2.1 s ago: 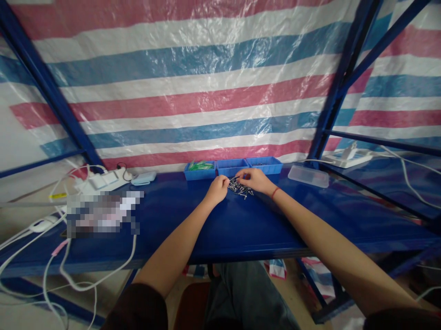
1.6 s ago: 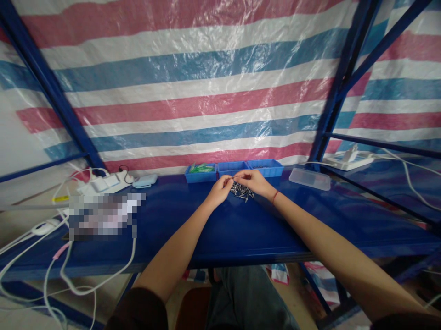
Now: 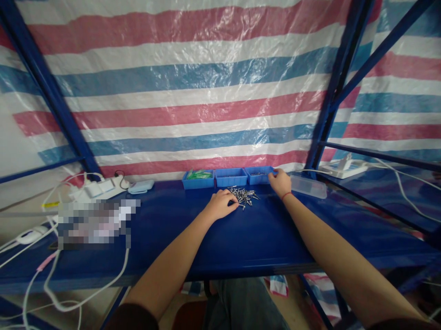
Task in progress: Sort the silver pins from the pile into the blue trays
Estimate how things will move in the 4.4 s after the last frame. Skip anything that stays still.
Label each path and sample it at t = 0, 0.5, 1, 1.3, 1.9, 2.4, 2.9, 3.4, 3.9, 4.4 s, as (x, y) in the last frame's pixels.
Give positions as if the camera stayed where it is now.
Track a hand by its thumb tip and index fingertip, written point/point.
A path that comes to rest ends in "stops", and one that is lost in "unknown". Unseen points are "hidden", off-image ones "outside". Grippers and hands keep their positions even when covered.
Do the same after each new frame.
silver pin: hidden (231, 193) (228, 184) (229, 185) (231, 184) (231, 182) (231, 185) (271, 173) hidden hidden
left hand: (238, 204)/(238, 204) (231, 193)/(231, 195) (223, 183)/(225, 186) (225, 184)/(227, 189) (232, 186)/(233, 189) (231, 186)/(231, 185) (230, 186)/(230, 183) (236, 203)/(237, 200) (232, 193)/(233, 194) (230, 188)/(229, 184)
right hand: (271, 174)/(273, 171) (245, 184)/(241, 185) (233, 189)/(232, 183) (234, 187)/(232, 184) (233, 186)/(231, 185) (233, 186)/(231, 184) (232, 188)/(231, 190) (271, 173)/(271, 175) (247, 183)/(243, 183) (233, 190)/(231, 190)

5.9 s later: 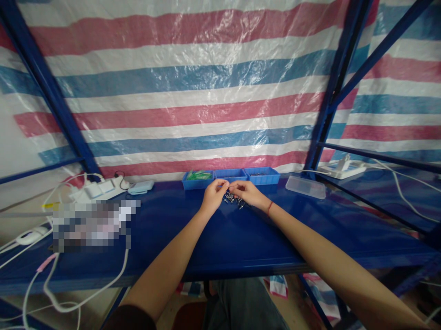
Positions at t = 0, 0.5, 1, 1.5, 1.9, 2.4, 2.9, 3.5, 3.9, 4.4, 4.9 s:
silver pin: (229, 185) (230, 182) (266, 172) hidden hidden hidden hidden hidden hidden hidden hidden
silver pin: hidden hidden hidden hidden (231, 184) (232, 183) (232, 183) (248, 170) (269, 171) hidden hidden
silver pin: hidden hidden hidden hidden hidden hidden hidden hidden hidden (228, 197) (228, 188)
left hand: (228, 184)/(228, 184) (228, 185)/(229, 187) (241, 203)/(239, 202) (237, 199)/(235, 201) (228, 187)/(229, 190) (231, 187)/(233, 188) (230, 186)/(229, 186) (230, 186)/(228, 182) (224, 197)/(229, 194) (223, 199)/(228, 198) (225, 191)/(230, 187)
right hand: (229, 190)/(229, 191) (233, 184)/(231, 183) (268, 172)/(268, 167) (256, 177)/(253, 176) (233, 185)/(231, 184) (234, 184)/(232, 184) (235, 184)/(233, 184) (252, 173)/(250, 175) (269, 172)/(268, 175) (245, 180)/(242, 181) (231, 194)/(228, 193)

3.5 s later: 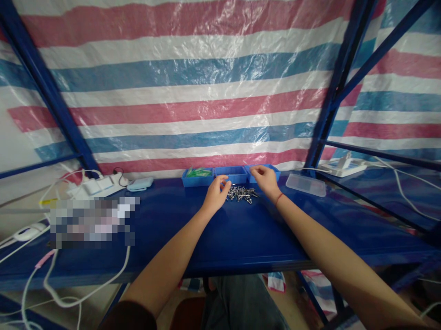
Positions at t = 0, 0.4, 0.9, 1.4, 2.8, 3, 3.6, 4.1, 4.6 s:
silver pin: (248, 168) (270, 169) hidden hidden hidden hidden hidden hidden hidden
silver pin: hidden hidden (228, 194) (228, 185) (230, 185) (230, 184) (228, 183) (246, 166) hidden
left hand: (230, 183)/(228, 179) (224, 195)/(229, 192) (223, 196)/(228, 195) (225, 189)/(230, 185) (229, 184)/(230, 184) (228, 184)/(229, 184) (225, 184)/(227, 185) (228, 186)/(228, 183) (233, 200)/(232, 198)
right hand: (252, 170)/(250, 173) (270, 170)/(269, 172) (245, 178)/(242, 179) (231, 192)/(228, 191) (230, 189)/(231, 193) (230, 188)/(231, 192) (231, 183)/(230, 183) (250, 168)/(247, 166) (258, 172)/(259, 165)

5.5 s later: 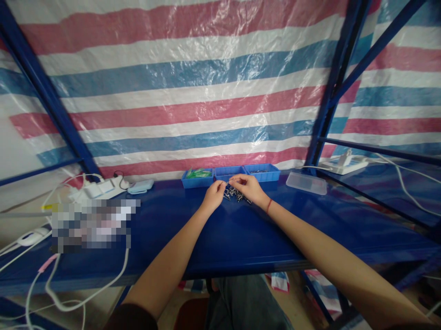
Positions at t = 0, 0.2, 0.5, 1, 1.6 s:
silver pin: (227, 182) (229, 181) (228, 181) (228, 182) (263, 169)
right hand: (230, 183)/(229, 181) (230, 183)/(229, 182) (230, 182)/(229, 180) (230, 184)/(227, 185) (263, 168)/(265, 177)

